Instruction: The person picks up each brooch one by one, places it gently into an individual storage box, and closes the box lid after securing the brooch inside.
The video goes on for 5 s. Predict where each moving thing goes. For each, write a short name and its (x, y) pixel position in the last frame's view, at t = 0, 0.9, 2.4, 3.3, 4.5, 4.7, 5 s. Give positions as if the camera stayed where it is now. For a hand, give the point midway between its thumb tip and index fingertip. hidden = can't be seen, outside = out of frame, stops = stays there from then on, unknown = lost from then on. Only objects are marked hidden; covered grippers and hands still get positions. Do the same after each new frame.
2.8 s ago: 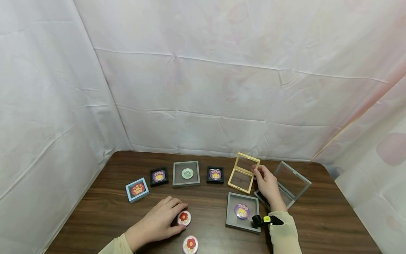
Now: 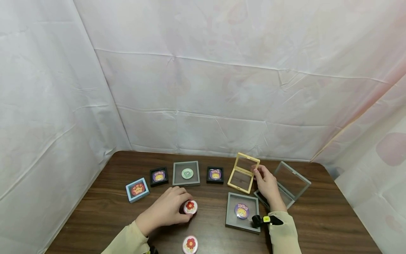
white round brooch with red flower: (190, 207) (201, 195) (223, 174) (235, 179) (237, 181) stops
left hand: (190, 210) (201, 199) (224, 177) (234, 181) (237, 183) stops

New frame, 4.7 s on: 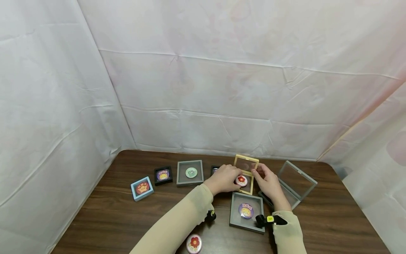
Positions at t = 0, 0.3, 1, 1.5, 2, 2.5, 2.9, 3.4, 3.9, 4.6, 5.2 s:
left hand: (240, 183) (241, 183) (237, 184) (233, 186) (233, 184) (232, 181) (232, 180) (233, 177) stops
right hand: (253, 169) (254, 167) (255, 165) (254, 168) (252, 174) (251, 176) (250, 179) stops

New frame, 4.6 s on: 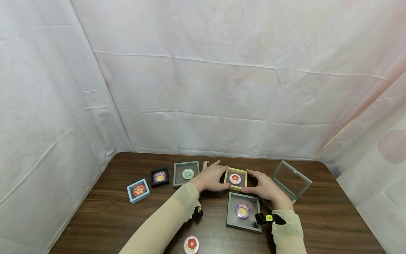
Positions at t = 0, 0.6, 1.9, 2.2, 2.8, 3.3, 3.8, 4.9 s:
left hand: (229, 177) (229, 177) (229, 177) (230, 177) (228, 178) (228, 177) (225, 175) (208, 214)

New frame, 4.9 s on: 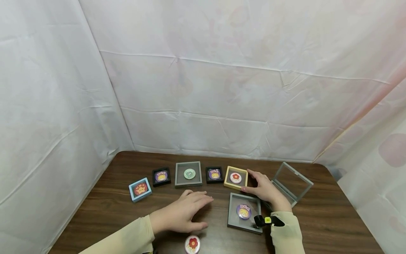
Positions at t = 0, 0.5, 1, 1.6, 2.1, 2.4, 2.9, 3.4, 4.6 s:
white round brooch with red flower: (192, 245) (192, 245) (192, 244) (193, 241) (194, 237) (194, 237) (194, 237) (194, 235) (193, 233)
left hand: (210, 214) (203, 234) (198, 242) (197, 244) (196, 241) stops

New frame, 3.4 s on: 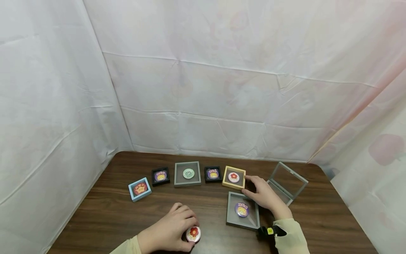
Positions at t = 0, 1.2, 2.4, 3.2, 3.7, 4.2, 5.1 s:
white round brooch with red flower: (193, 233) (193, 231) (193, 231) (194, 229) (198, 227) (210, 215) (233, 183)
gray hinged display box: (282, 186) (282, 186) (281, 189) (273, 184) (270, 181) stops
left hand: (194, 239) (195, 236) (195, 236) (196, 235) (200, 231) (212, 220) (235, 186)
right hand: (243, 184) (275, 201) (294, 194) (286, 183) (283, 180) stops

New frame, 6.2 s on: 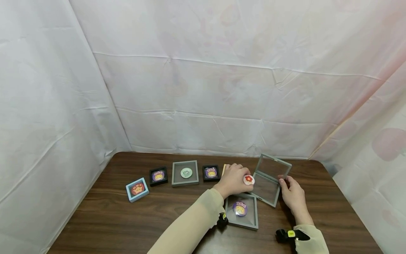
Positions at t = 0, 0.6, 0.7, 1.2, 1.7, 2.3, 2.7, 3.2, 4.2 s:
white round brooch with red flower: (249, 180) (260, 181) (261, 181) (264, 185) stops
left hand: (251, 183) (263, 183) (264, 183) (267, 187) (267, 189) (265, 188) (265, 188) (259, 186) (253, 189)

